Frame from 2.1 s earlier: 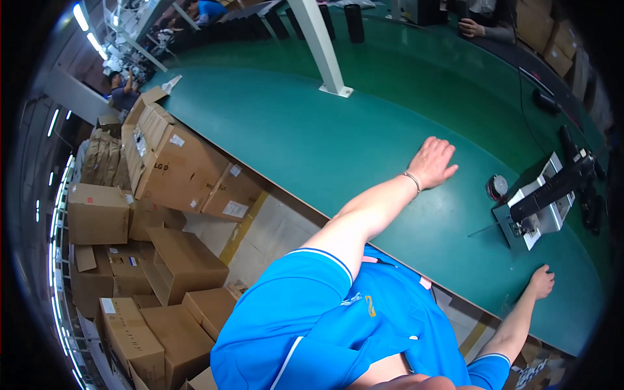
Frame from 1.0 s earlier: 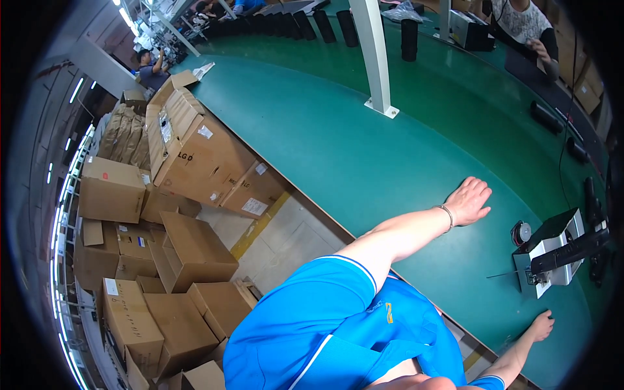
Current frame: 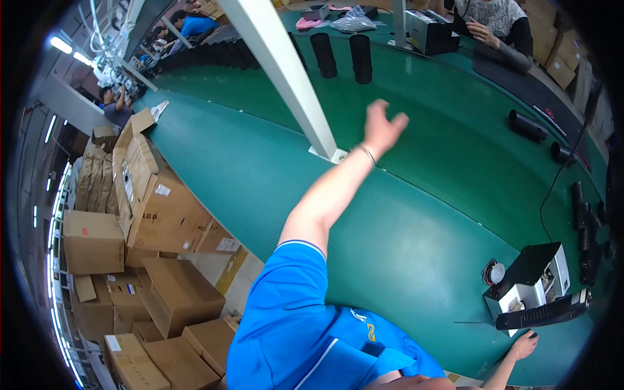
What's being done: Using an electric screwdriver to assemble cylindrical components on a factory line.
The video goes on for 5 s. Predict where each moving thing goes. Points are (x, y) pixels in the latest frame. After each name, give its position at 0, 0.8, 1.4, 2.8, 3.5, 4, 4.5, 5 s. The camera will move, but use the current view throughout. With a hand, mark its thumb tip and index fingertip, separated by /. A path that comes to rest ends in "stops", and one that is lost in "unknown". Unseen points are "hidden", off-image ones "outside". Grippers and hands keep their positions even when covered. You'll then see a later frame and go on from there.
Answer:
black ribbed cylindrical housing: (362, 59) (381, 65) (476, 266) (468, 318) (465, 326) (465, 330) (467, 328) (475, 311)
black electric screwdriver: (541, 314) (541, 314) (541, 314) (552, 366) hidden outside outside outside
left hand: (403, 122)/(387, 109) (392, 83)/(375, 75) (448, 280)/(457, 252) (439, 312)/(460, 289) (439, 314)/(459, 295) (440, 314)/(460, 296) (441, 314)/(462, 295) (439, 311)/(460, 282)
right hand: (532, 328)/(537, 331) (519, 295)/(525, 280) (538, 345)/(540, 345) unknown

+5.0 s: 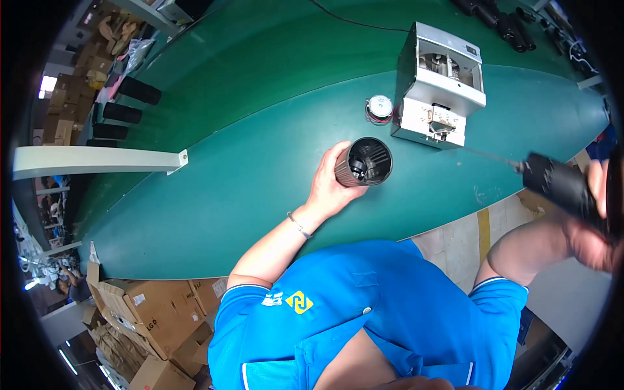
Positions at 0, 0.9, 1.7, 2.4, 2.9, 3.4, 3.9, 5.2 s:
black ribbed cylindrical housing: (364, 163) (375, 195) (375, 196) (363, 164) (379, 192) (377, 202) (378, 203) (378, 196)
black electric screwdriver: (505, 242) (536, 266) (486, 241) (556, 142) (539, 188) (497, 257) (492, 246) hidden
left hand: (363, 188)/(350, 148) (365, 193)/(355, 161) (364, 193)/(355, 163) (358, 189)/(347, 147) (372, 198)/(358, 161) (369, 201)/(362, 168) (370, 200)/(365, 170) (367, 196)/(354, 163)

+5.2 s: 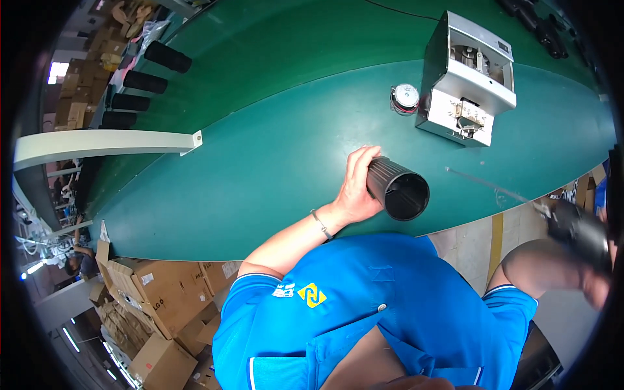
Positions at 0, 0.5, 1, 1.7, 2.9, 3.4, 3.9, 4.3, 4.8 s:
black ribbed cylindrical housing: (398, 188) (399, 195) (354, 148) (276, 80) (482, 9) stops
black ribbed cylindrical housing: (168, 57) (168, 57) (168, 57) (168, 57) (220, 36) (321, 135) (400, 168) (403, 163) (409, 161)
black electric screwdriver: hidden (521, 274) (515, 264) (572, 245) (591, 209) (580, 164) (543, 263) (537, 223) (538, 217)
left hand: (388, 188)/(377, 153) (391, 187)/(389, 160) unknown

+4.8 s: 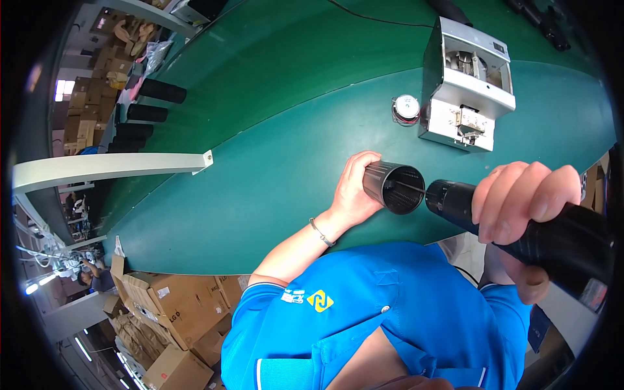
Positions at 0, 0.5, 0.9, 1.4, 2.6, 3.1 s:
black ribbed cylindrical housing: (394, 186) (384, 160) (383, 180) (399, 197) (389, 163) (395, 190)
black electric screwdriver: (522, 229) (589, 194) (570, 163) (551, 282) (591, 195) (573, 175)
left hand: (388, 189)/(378, 157) (376, 183)/(365, 143) (382, 191)/(365, 151) (394, 196)/(387, 163) (383, 184)/(368, 144) (393, 197)/(379, 159)

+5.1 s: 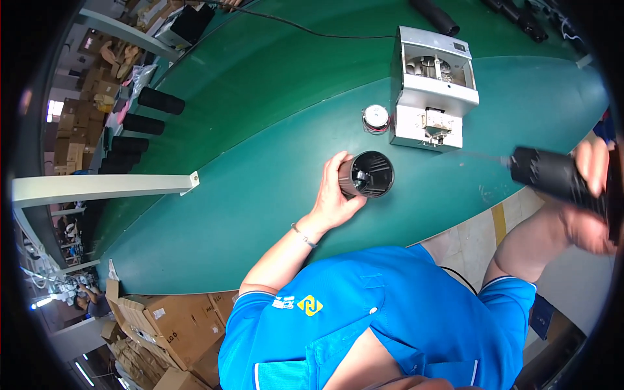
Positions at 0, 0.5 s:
black ribbed cylindrical housing: (367, 175) (366, 193)
black electric screwdriver: (565, 178) (541, 153)
left hand: (363, 191)/(347, 156) (370, 201)/(351, 168)

